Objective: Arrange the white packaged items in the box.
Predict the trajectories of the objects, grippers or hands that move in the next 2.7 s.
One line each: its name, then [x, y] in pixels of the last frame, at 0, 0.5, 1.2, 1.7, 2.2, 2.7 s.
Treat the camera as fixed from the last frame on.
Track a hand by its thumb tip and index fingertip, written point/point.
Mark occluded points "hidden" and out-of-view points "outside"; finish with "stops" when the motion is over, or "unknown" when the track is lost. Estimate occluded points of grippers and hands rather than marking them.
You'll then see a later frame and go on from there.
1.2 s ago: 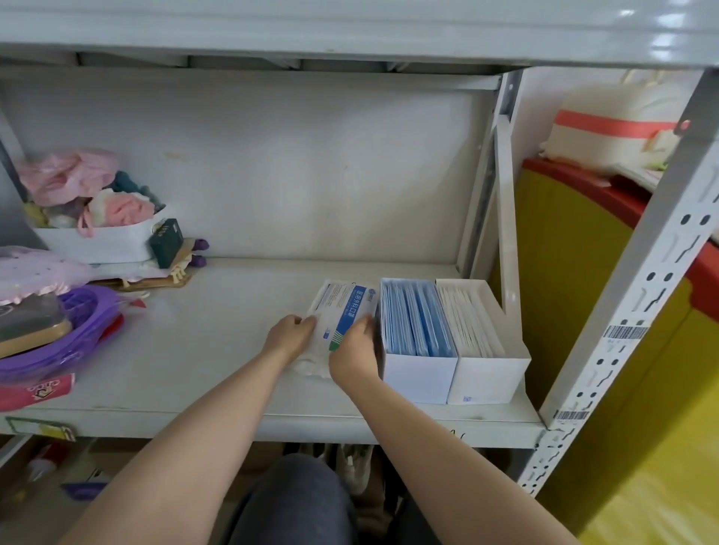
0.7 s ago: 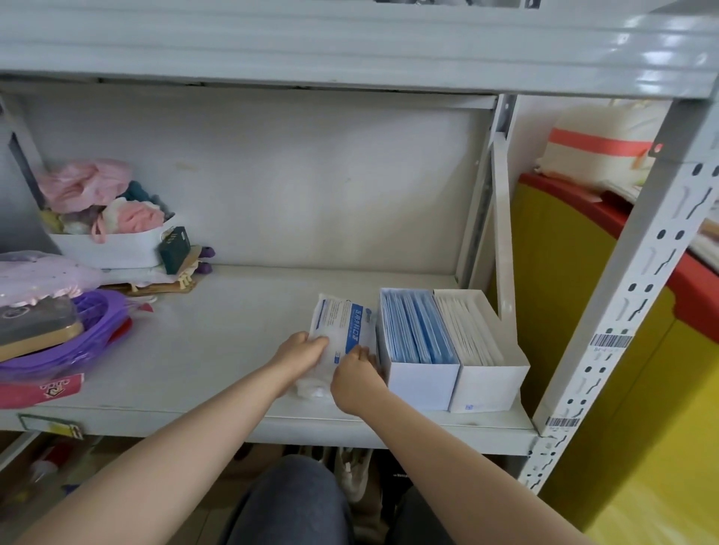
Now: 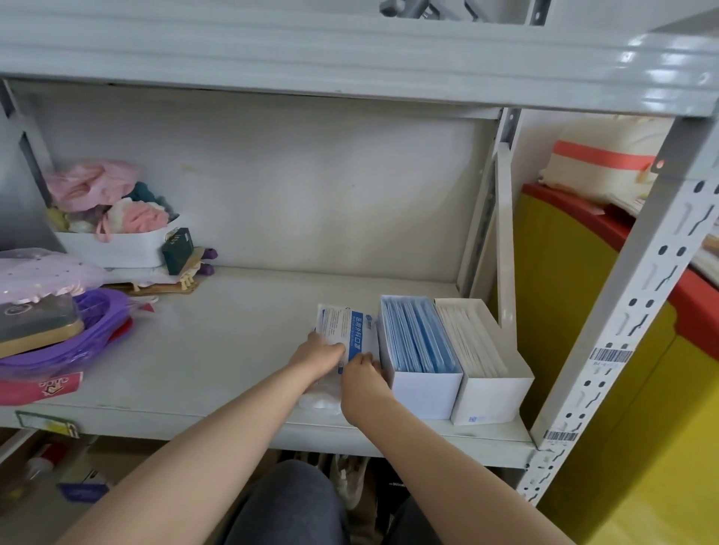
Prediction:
white and blue plastic mask pack: [342, 354] [345, 359] [345, 354] [342, 355] [330, 356] [320, 351]
open box of white packets: [483, 360] [464, 348] [466, 356] [460, 356] [453, 355] [467, 351]
open box of blue packets: [419, 356] [419, 356] [414, 355] [408, 357] [399, 357] [397, 357]
left hand: [339, 347]/[325, 339] [336, 335]/[325, 317] [347, 340]/[335, 327] [343, 343]/[331, 328] [329, 341]/[304, 314] [383, 349]/[372, 321]
right hand: [361, 390]/[364, 355] [462, 325]/[460, 302] [489, 347]/[486, 353] [483, 355]/[483, 334] [466, 353]/[481, 340] [419, 347]/[427, 339]

